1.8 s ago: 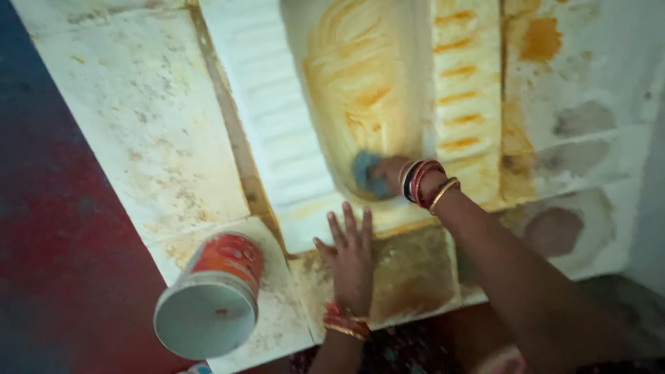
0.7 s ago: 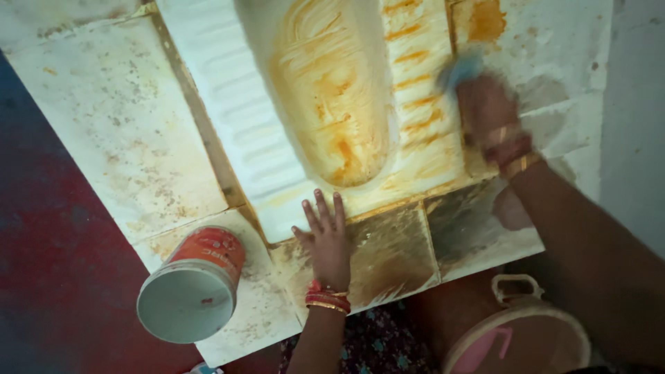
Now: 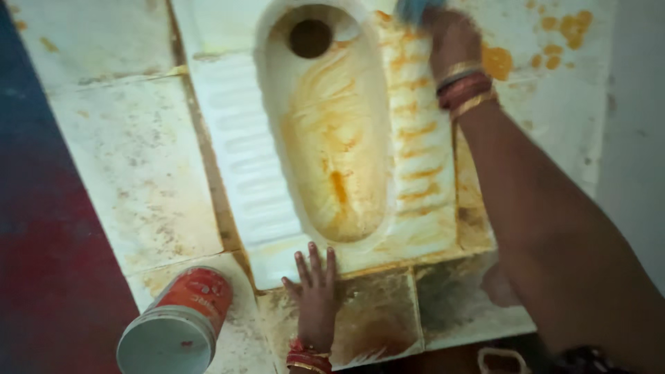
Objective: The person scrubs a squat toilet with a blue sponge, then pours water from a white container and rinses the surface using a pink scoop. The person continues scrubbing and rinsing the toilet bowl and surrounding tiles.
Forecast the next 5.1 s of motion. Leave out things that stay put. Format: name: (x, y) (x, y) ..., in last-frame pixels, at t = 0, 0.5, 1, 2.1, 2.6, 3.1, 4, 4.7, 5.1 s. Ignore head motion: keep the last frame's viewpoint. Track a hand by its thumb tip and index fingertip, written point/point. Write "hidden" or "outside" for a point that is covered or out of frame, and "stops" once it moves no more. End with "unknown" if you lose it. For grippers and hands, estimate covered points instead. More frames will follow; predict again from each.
blue scrubbing sponge: (414, 9) outside (353, 14) (386, 187) (314, 322) outside (410, 298) (474, 199) (466, 196)
left hand: (326, 284)/(328, 242) (318, 275)/(328, 237) (334, 277)/(329, 239) (326, 287)/(333, 252) outside/(312, 341) outside/(243, 369) outside/(267, 355) (264, 328)/(242, 313) (267, 330)/(245, 310)
right hand: (419, 40)/(413, 30) (403, 14)/outside (397, 21)/(379, 8) (418, 224)/(400, 199) (345, 317)/(338, 296) (304, 363)/(282, 341) (408, 302)/(410, 275) (455, 231)/(449, 201) (455, 233)/(447, 200)

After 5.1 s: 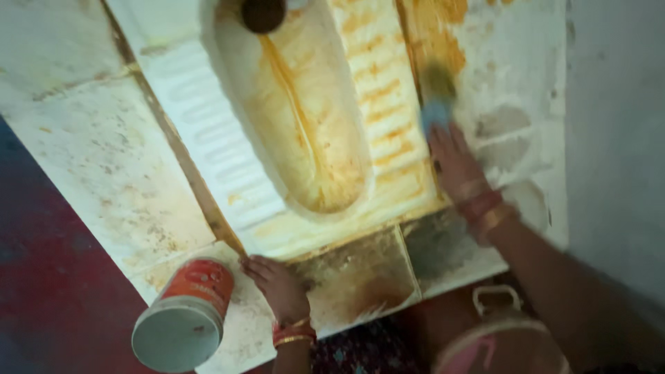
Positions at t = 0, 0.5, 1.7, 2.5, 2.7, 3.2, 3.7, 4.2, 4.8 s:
blue scrubbing sponge: (436, 102) hidden hidden (233, 203) (240, 244) (238, 238) (262, 263) stops
white and orange paint container: (184, 315) (184, 315) (184, 315) (184, 315) (181, 306) (177, 306) (323, 372) (447, 277) (447, 252)
left hand: (278, 271)/(255, 255) (279, 263)/(248, 245) (269, 245)/(240, 228) (232, 365)/(219, 344) (188, 373)/(173, 352) outside outside (478, 365)/(470, 370) (466, 320)/(456, 323)
right hand: (440, 155)/(428, 123) (397, 23)/outside (140, 16)/(109, 1) (262, 273)/(238, 246) (273, 299)/(246, 280) (267, 314)/(237, 296) (341, 278)/(335, 276) (507, 240)/(499, 228) (516, 330)/(501, 296)

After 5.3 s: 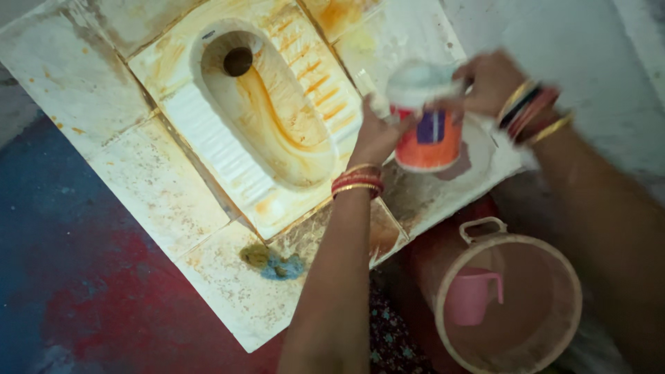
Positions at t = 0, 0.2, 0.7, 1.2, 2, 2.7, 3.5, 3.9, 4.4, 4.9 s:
white and orange paint container: (427, 116) (438, 69) (434, 157) (394, 207) (372, 282) (316, 305) (222, 301) (171, 299) (146, 244) (175, 306)
left hand: (422, 120)/(385, 95) (445, 103)/(397, 62) (441, 208)/(390, 146) (406, 231)/(369, 184) (380, 312)/(340, 261) (317, 349)/(282, 298) (233, 333)/(176, 298) (171, 320)/(130, 286) (145, 259)/(106, 224) (179, 316)/(143, 286)
right hand: (434, 112)/(459, 83) (451, 57)/(485, 40) (434, 190)/(453, 175) (385, 204)/(412, 172) (366, 300)/(385, 277) (311, 346)/(326, 324) (224, 335)/(230, 307) (219, 245)/(219, 258) (184, 191)/(178, 194) (197, 259)/(198, 256)

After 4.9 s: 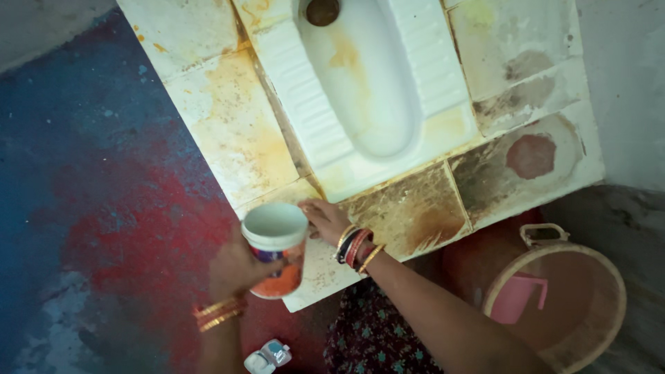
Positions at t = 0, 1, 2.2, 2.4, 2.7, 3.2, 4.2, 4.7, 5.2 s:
white and orange paint container: (275, 249) (356, 274) (481, 240) (511, 190) (549, 164) (557, 133) stops
pink plastic scoop mug: (515, 298) (515, 298) (515, 298) (523, 315) (514, 299) (558, 335) (512, 235) (508, 270) (537, 254)
left hand: (290, 260)/(249, 224) (399, 266)/(361, 233) (546, 293)/(538, 272) (563, 247)/(567, 242) (592, 207)/(603, 200) (581, 300)/(562, 269) (495, 212)/(498, 199) (491, 256)/(489, 234) (530, 251)/(533, 231)
right hand: (304, 207)/(298, 204) (411, 259)/(406, 240) (559, 326)/(572, 299) (542, 322)/(547, 292) (523, 316)/(524, 301) (555, 372)/(548, 358) (541, 289)/(558, 262) (550, 334)/(566, 326) (558, 297)/(578, 299)

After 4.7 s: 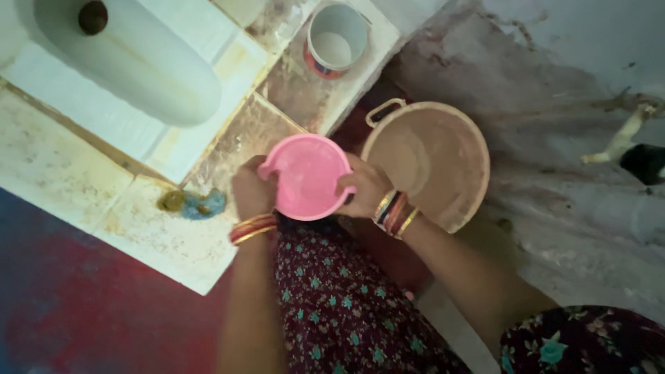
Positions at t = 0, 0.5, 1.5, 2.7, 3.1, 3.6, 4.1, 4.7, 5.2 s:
pink plastic scoop mug: (308, 177) (307, 151) (162, 177) outside outside outside (3, 228) (128, 234) (132, 214)
left hand: (273, 175)/(264, 159) (282, 153)/(277, 135) (163, 218)/(141, 214) outside outside outside outside (84, 273)/(65, 246) (103, 256)/(79, 243)
right hand: (329, 207)/(339, 193) (304, 176)/(328, 167) (148, 213)/(164, 194) outside outside outside outside/(6, 255) (174, 185)/(172, 191) (173, 174)/(175, 179)

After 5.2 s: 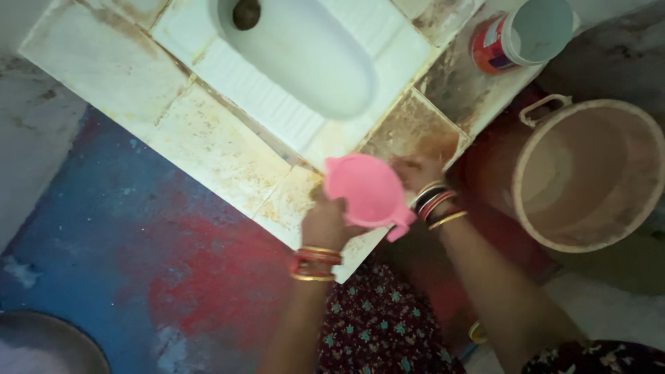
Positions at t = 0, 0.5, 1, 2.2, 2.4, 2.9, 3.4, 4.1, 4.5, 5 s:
blue scrubbing sponge: (318, 194) (318, 194) (318, 194) (318, 194) (332, 213) (326, 203) (342, 194) (324, 213) (330, 198) (330, 198)
pink plastic scoop mug: (365, 192) (292, 179) (266, 237) (317, 274) (310, 275) (320, 261) (329, 268) (257, 235) (242, 208) (257, 220)
left hand: (375, 227)/(342, 212) (307, 195)/(273, 193) (278, 267)/(257, 265) (322, 306)/(297, 289) (320, 296)/(292, 286) (328, 286)/(303, 272) (339, 248)/(303, 231) (277, 263)/(250, 266) (264, 239)/(254, 239) (271, 253)/(261, 249)
right hand: (394, 161)/(390, 165) (329, 156)/(323, 146) (293, 244)/(286, 229) (342, 247)/(340, 234) (341, 229)/(335, 209) (340, 218)/(327, 201) (339, 196)/(337, 181) (330, 237)/(326, 211) (345, 251)/(341, 247) (350, 273)/(355, 260)

